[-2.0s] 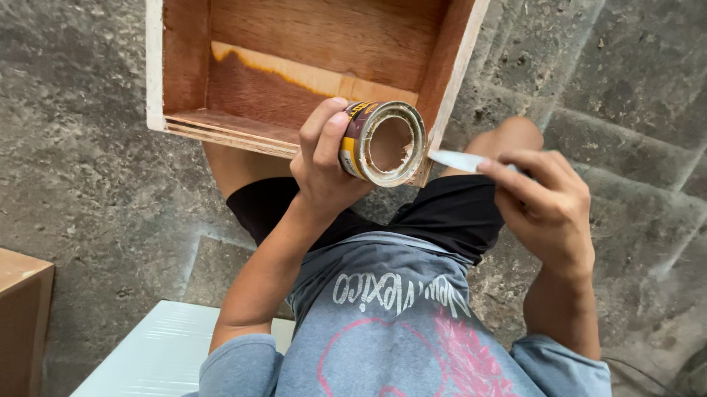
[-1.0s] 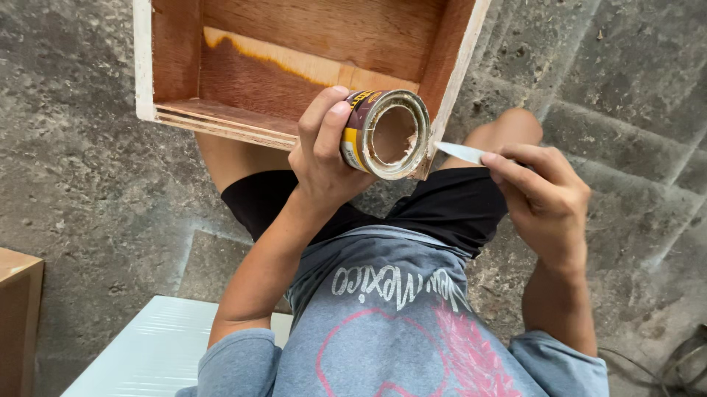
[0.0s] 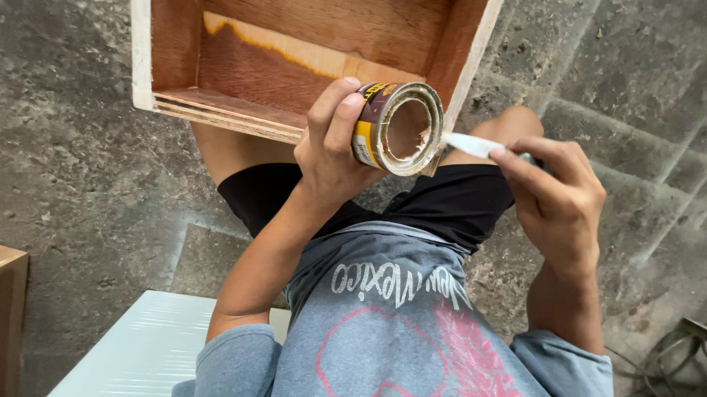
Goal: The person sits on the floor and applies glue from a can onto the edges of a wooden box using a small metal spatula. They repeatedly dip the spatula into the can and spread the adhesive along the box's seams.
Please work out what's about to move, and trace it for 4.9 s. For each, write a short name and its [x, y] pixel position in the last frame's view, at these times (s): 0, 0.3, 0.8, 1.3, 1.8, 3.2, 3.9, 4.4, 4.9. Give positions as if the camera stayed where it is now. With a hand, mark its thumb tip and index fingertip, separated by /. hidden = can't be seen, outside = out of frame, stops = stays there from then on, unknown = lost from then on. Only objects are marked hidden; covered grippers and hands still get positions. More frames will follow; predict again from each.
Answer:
black-handled metal spatula knife: [497, 152] [511, 142] [495, 157] [499, 155] [485, 167] [478, 182] [484, 172] [471, 179] [475, 184]
right hand: [499, 165]/[493, 151] [508, 154]/[502, 141] [502, 172]/[491, 156] [504, 174]/[494, 155] [489, 182]/[482, 166] [490, 199]/[475, 184] [491, 187]/[479, 172] [486, 197]/[470, 181] [490, 201]/[472, 184]

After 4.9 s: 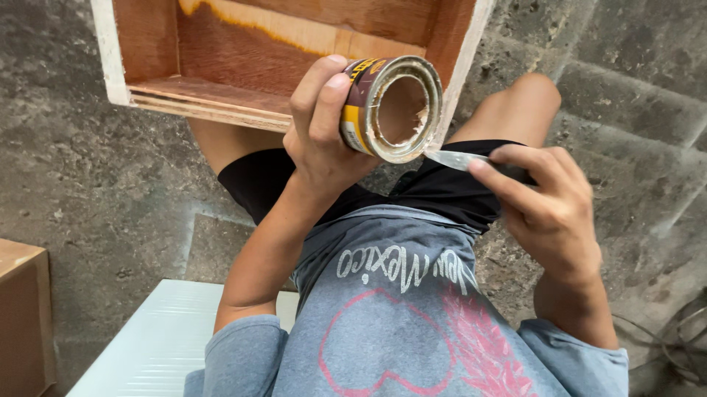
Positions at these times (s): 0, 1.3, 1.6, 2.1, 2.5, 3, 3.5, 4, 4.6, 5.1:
small brown and yellow tin can: [391, 108] [392, 108] [391, 110] [391, 108] [387, 106] [389, 104] [384, 103] [386, 106] [380, 110] [380, 120]
black-handled metal spatula knife: [481, 163] [489, 161] [495, 160] [486, 169] [498, 141] [483, 165] [489, 164] [483, 167] [501, 153] [498, 57]
left hand: [410, 102]/[339, 79] [398, 94]/[340, 77] [400, 96]/[341, 80] [404, 96]/[341, 78] [402, 95]/[343, 79] [410, 100]/[342, 73] [400, 94]/[336, 76] [407, 97]/[338, 76] [400, 98]/[332, 81] [398, 106]/[323, 88]
right hand: [498, 180]/[476, 164] [501, 182]/[483, 163] [509, 176]/[483, 156] [511, 191]/[480, 168] [510, 165]/[497, 149] [489, 180]/[477, 166] [500, 180]/[484, 163] [499, 181]/[478, 162] [516, 162]/[501, 149] [542, 74]/[522, 52]

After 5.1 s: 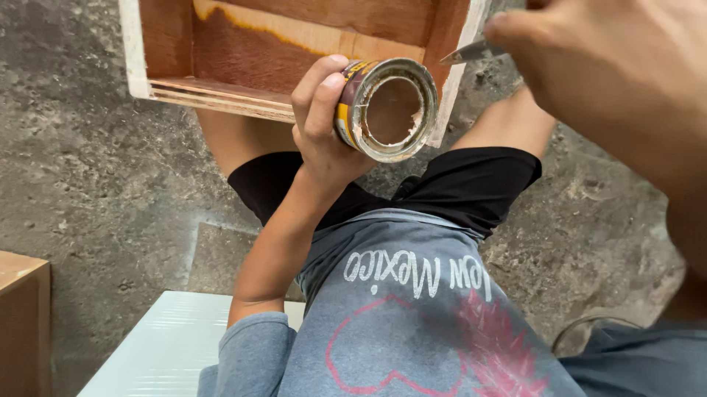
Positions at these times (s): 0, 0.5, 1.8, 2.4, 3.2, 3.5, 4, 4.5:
small brown and yellow tin can: [386, 109] [382, 116] [386, 114] [201, 178] [263, 194] [291, 232] [319, 249] [282, 250]
black-handled metal spatula knife: [490, 47] hidden [514, 146] [525, 138] [576, 104] [573, 97] [581, 45] [604, 97]
open plywood drawer box: [303, 32] [303, 32] [303, 32] [303, 32] outside outside outside outside
left hand: [401, 99]/[334, 79] [394, 104]/[328, 85] [407, 107]/[339, 86] [262, 184]/[167, 133] [304, 231]/[234, 144] [328, 264]/[260, 179] [349, 271]/[304, 214] [312, 271]/[253, 208]
right hand: [532, 60]/[512, 41] [496, 74]/[490, 61] [509, 154]/[514, 140] [467, 151]/[507, 100] [514, 115]/[561, 45] [518, 105]/[565, 35] [531, 62]/outside [615, 57]/outside

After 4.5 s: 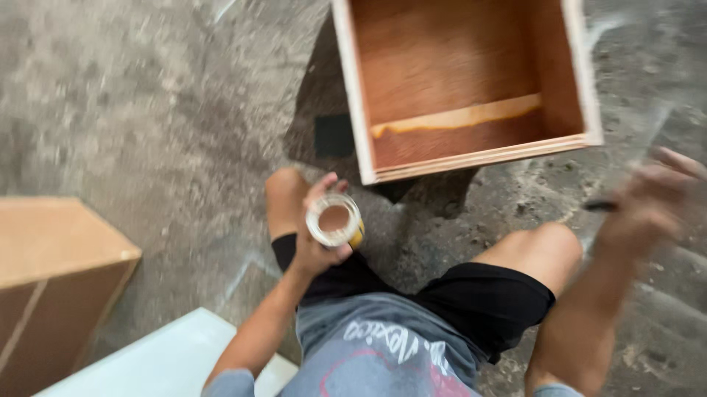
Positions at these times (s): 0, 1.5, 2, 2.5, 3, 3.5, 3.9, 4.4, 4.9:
small brown and yellow tin can: [336, 223] hidden hidden [447, 107] [492, 137] [508, 253] [512, 249] [517, 255] [513, 256]
black-handled metal spatula knife: [605, 204] hidden hidden hidden [644, 263] [668, 248] [649, 278] [578, 283] [561, 282]

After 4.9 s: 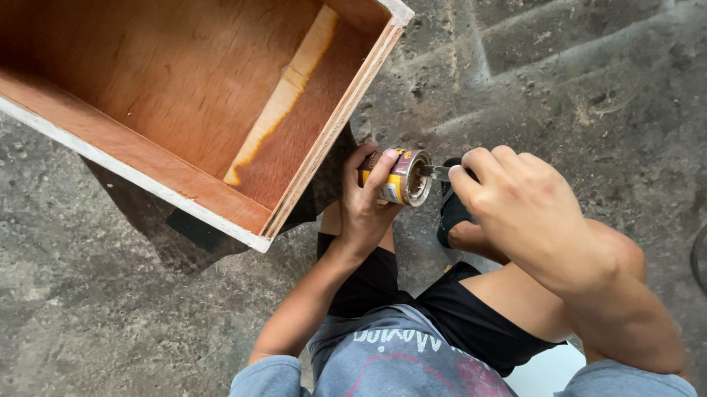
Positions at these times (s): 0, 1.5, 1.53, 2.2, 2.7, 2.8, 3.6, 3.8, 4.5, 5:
black-handled metal spatula knife: [447, 173] [448, 188] [449, 188] [429, 194] [416, 192] [416, 200] [424, 199] [418, 205] [422, 203] [447, 198]
left hand: [408, 194]/[393, 154] [410, 197]/[376, 157] stops
right hand: [460, 239]/[457, 179] [463, 199]/[463, 184] [463, 199]/[465, 184] [434, 203]/[439, 195] [427, 210]/[430, 201] [424, 214]/[428, 203] [428, 221]/[428, 206] [433, 224]/[435, 210] [437, 229]/[435, 211] [479, 224]/[459, 201]

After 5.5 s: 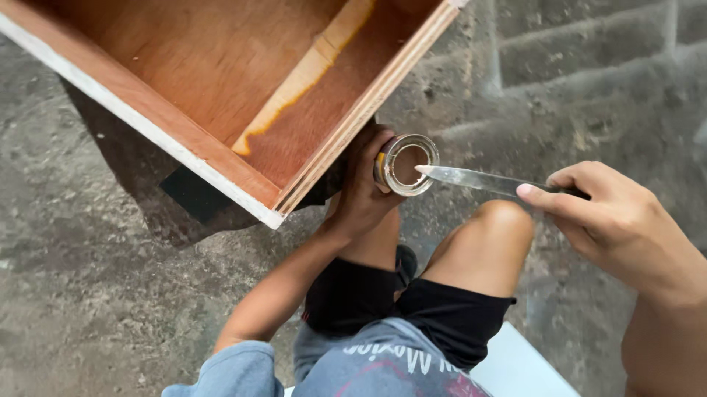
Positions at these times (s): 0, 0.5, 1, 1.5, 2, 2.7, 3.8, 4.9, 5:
small brown and yellow tin can: [405, 164] [392, 159] [425, 162] [403, 114] [395, 111] [364, 104] [358, 123] [412, 145] [414, 147]
black-handled metal spatula knife: [508, 185] [503, 165] [531, 132] [656, 82] [564, 117] [520, 123] [534, 141] [563, 187] [544, 181]
left hand: [419, 189]/[391, 135] [403, 190]/[372, 129] [436, 194]/[398, 123] [427, 154]/[369, 63] [409, 154]/[360, 57] [414, 161]/[348, 38] [408, 166]/[345, 60] [428, 170]/[393, 85] [430, 173]/[394, 86]
right hand: [558, 214]/[520, 189] [554, 191]/[525, 171] [595, 147]/[577, 113] [683, 114]/[689, 52] [621, 119]/[600, 78] [571, 157]/[566, 107] [592, 174]/[595, 119] [657, 230]/[629, 152] [640, 226]/[607, 142]

